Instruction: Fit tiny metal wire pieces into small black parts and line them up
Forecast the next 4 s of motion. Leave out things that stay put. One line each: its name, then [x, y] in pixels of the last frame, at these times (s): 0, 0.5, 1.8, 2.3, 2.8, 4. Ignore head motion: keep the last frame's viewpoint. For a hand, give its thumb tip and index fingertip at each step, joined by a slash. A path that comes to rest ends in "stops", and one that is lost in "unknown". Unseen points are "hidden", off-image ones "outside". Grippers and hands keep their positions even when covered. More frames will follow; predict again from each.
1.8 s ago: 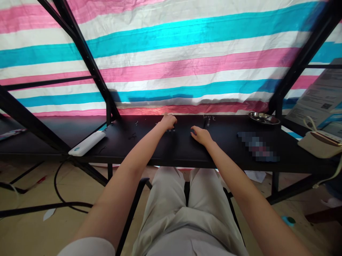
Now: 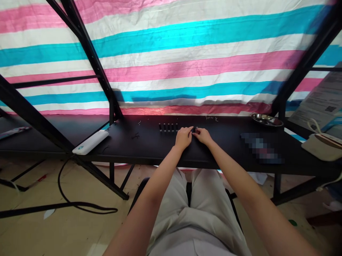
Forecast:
small black tube part: [194, 130] [189, 131] [192, 130] [192, 126] [182, 128] [183, 127]
left hand: [191, 133]/[194, 128] [188, 131]/[189, 129] [192, 130]/[191, 128] [184, 126]/[185, 126] [171, 124]/[174, 124] [197, 141]/[200, 137]
right hand: [193, 134]/[195, 135] [192, 133]/[191, 133] [195, 131]/[196, 132] [191, 129]/[192, 130] [182, 132]/[182, 131] [201, 135]/[203, 131]

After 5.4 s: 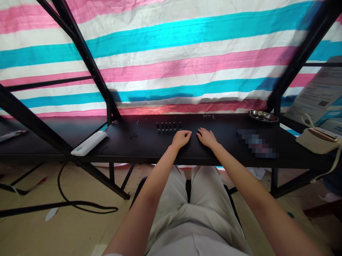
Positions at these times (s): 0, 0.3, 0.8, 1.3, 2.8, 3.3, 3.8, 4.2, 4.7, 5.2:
small black tube part: [180, 126] [180, 126] [180, 127] [183, 130] [186, 130] [200, 123] [204, 123] stops
left hand: [191, 133]/[193, 134] [171, 123]/[176, 126] [172, 123]/[176, 127] [178, 124]/[180, 126] [186, 132]/[187, 130] [184, 130]/[186, 130] [183, 131]/[186, 130] [183, 131]/[186, 131] [183, 131]/[185, 131] [178, 129]/[179, 127]
right hand: [198, 134]/[197, 130] [189, 133]/[191, 131] [178, 130]/[181, 129] [182, 134]/[184, 134] [188, 132]/[186, 133] [197, 125]/[198, 127] [203, 125]/[204, 126] [204, 126]/[206, 126] [206, 127]/[207, 127] [207, 129]/[210, 128]

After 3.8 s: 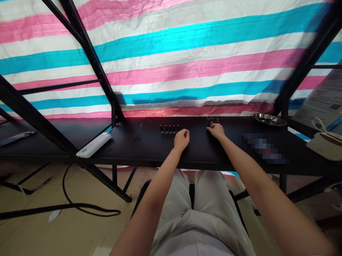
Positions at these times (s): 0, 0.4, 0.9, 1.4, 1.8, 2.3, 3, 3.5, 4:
small black tube part: [178, 128] [178, 128] [178, 128] [178, 128] [178, 128] [178, 128] [189, 132] stops
left hand: [188, 134]/[190, 133] [187, 134]/[190, 134] [187, 134]/[190, 134] [182, 132]/[183, 130] [180, 133]/[175, 124] [181, 131]/[179, 125] [190, 133]/[191, 131] [190, 132]/[190, 131] [189, 131]/[188, 137]
right hand: [207, 128]/[209, 129] [209, 129]/[210, 129] [211, 130]/[212, 130] [211, 132]/[214, 131] [206, 135]/[207, 137] [204, 136]/[205, 137] [196, 134]/[195, 134] stops

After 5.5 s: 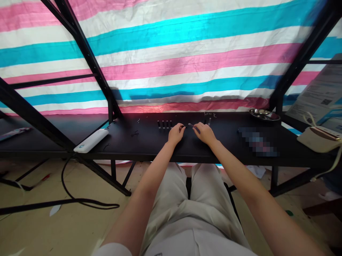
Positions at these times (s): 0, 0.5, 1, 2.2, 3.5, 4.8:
small black tube part: [184, 127] [190, 130] [206, 124] stops
small black tube part: [171, 124] [171, 124] [171, 124] [171, 124] [170, 124] [184, 129]
left hand: [185, 128]/[185, 128] [188, 133]/[191, 128] [185, 132]/[189, 128] [183, 132]/[187, 127] [170, 126]/[170, 116] [186, 126]/[187, 126]
right hand: [194, 129]/[194, 129] [192, 132]/[191, 131] [206, 125]/[207, 126] [208, 127]/[209, 128] [197, 130]/[200, 135] [193, 129]/[192, 129]

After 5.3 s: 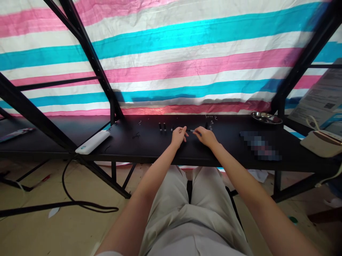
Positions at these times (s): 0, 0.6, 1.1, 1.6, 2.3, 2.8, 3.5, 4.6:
small black tube part: [185, 132] [189, 132] [187, 131] [204, 129] stops
small black tube part: [172, 129] [172, 129] [172, 129] [172, 129] [172, 129] [175, 128] [186, 123] [191, 128]
left hand: [186, 126]/[185, 131] [193, 132]/[191, 131] [191, 131]/[189, 129] [205, 134]/[204, 132] [209, 131]/[205, 130] [186, 127]/[183, 122] [187, 125]/[186, 127] [194, 129]/[193, 130]
right hand: [194, 133]/[194, 132] [194, 133]/[192, 133] [205, 132]/[205, 132] [211, 132]/[212, 132] [210, 131]/[212, 132] [212, 126]/[217, 126] [205, 127]/[204, 128] [195, 133]/[196, 133]

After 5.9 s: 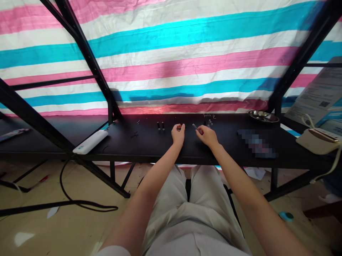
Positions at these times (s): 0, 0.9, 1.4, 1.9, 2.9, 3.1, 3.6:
small black tube part: [180, 128] [203, 131] [203, 131] [203, 133] [203, 133] [203, 133] hidden
small black tube part: [163, 126] [163, 126] [163, 126] [163, 126] [164, 128] [174, 127] [192, 129]
left hand: [184, 125]/[183, 126] [204, 133]/[202, 132] [205, 134]/[201, 132] [169, 116]/[170, 111] [165, 128]/[167, 127] [174, 125]/[176, 126] [192, 126]/[193, 125]
right hand: [197, 131]/[198, 131] [210, 133]/[212, 133] [209, 132]/[212, 133] [212, 125]/[214, 126] [214, 125]/[214, 126] [210, 126]/[211, 127] [197, 131]/[196, 131]

